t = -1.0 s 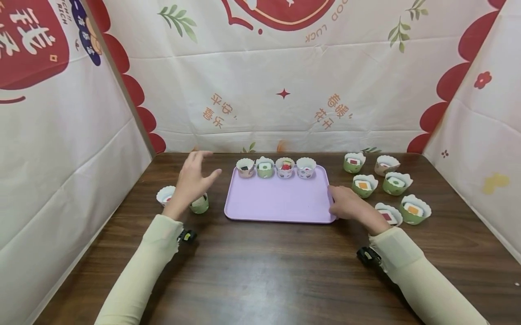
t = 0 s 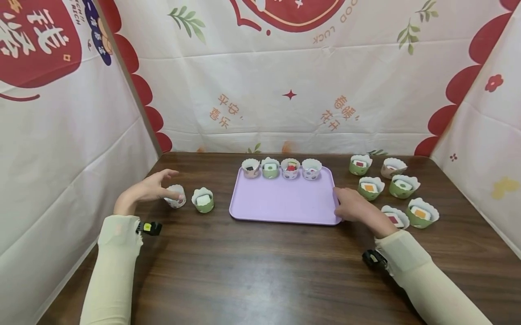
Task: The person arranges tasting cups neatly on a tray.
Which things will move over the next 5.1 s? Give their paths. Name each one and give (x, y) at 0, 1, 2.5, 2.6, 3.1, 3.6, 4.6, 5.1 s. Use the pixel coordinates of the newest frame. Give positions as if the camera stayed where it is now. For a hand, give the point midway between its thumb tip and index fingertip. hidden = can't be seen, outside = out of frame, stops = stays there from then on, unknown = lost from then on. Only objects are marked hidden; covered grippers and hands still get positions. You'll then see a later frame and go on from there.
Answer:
white patterned paper cup with red-centered sample: (176, 196) (176, 196) (187, 174) (189, 172) (207, 171) (226, 175) (251, 181) (250, 182)
left hand: (189, 184) (188, 194) (197, 171) (200, 170) (218, 169) (237, 171) (263, 178) (262, 179)

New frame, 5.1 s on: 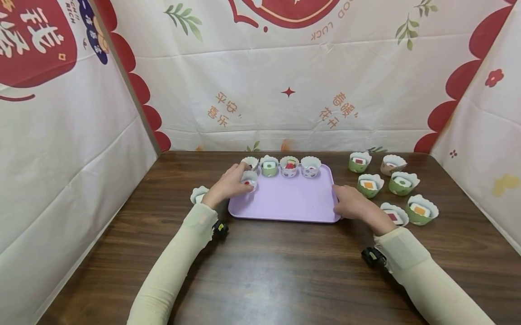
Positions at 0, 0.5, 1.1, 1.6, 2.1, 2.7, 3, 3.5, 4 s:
left hand: (260, 178) (259, 178) (259, 176) (250, 168) (233, 177) (215, 188) (213, 196) (211, 198) (212, 193)

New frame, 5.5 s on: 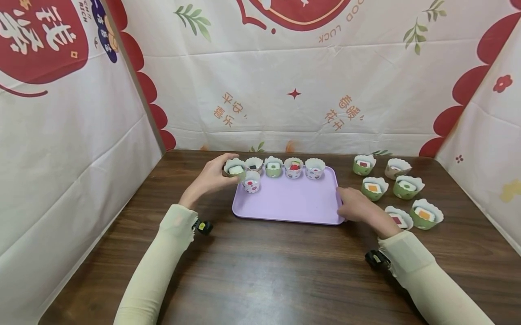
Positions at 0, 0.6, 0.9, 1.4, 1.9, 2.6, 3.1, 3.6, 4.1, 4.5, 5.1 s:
green paper cup with pale white sample: (235, 170) (260, 166) (268, 167) (272, 172) (273, 178) stops
left hand: (247, 167) (272, 163) (280, 165) (283, 172) (284, 177) (284, 176) (284, 177) (270, 169) (247, 176) (246, 189) (249, 192)
right hand: (347, 200) (347, 200) (347, 200) (347, 200) (347, 199) (347, 200) (346, 200) (343, 201) (358, 189) (391, 192) (429, 205)

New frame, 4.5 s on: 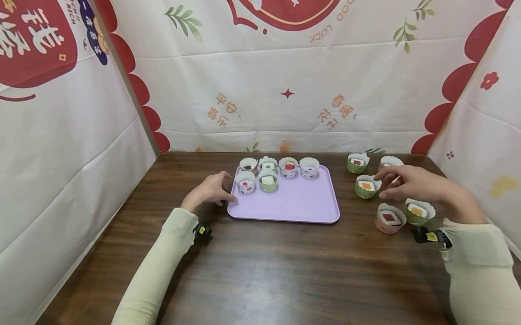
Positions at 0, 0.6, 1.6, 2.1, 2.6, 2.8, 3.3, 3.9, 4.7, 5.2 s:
green paper cup with orange-centered sample: (418, 212) (418, 212) (418, 210) (421, 206) (423, 200) (417, 195) (404, 184) (382, 183) (338, 188) (317, 184)
right hand: (384, 189) (421, 201) (421, 211) (426, 205) (426, 198) (421, 193) (406, 182) (385, 182) (341, 188) (322, 185)

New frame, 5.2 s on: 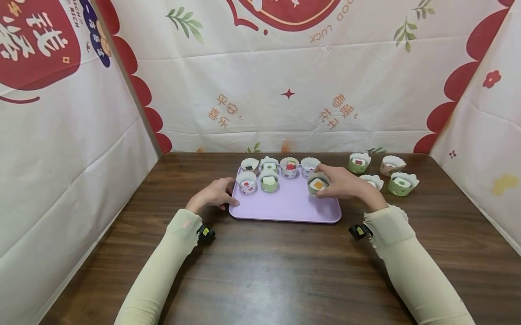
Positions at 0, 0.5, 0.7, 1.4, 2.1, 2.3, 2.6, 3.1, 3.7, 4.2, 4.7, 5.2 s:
green paper cup with orange-centered sample: (318, 184) (296, 181) (295, 181) (291, 182) stops
right hand: (323, 185) (302, 180) (301, 180) (298, 179) (301, 180) (300, 180) (302, 179) (305, 173) (338, 184) (366, 193) (384, 209) (396, 216)

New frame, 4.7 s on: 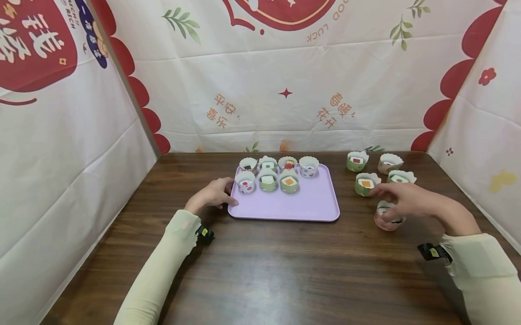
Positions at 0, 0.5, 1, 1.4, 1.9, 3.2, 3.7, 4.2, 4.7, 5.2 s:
pink paper cup with dark red-centered sample: (389, 217) (389, 217) (389, 216) (390, 215) (391, 205) (382, 188) (362, 185) (336, 179) (321, 174) (314, 177)
right hand: (382, 207) (393, 214) (396, 218) (396, 216) (397, 206) (387, 188) (368, 187) (341, 180) (325, 173) (319, 175)

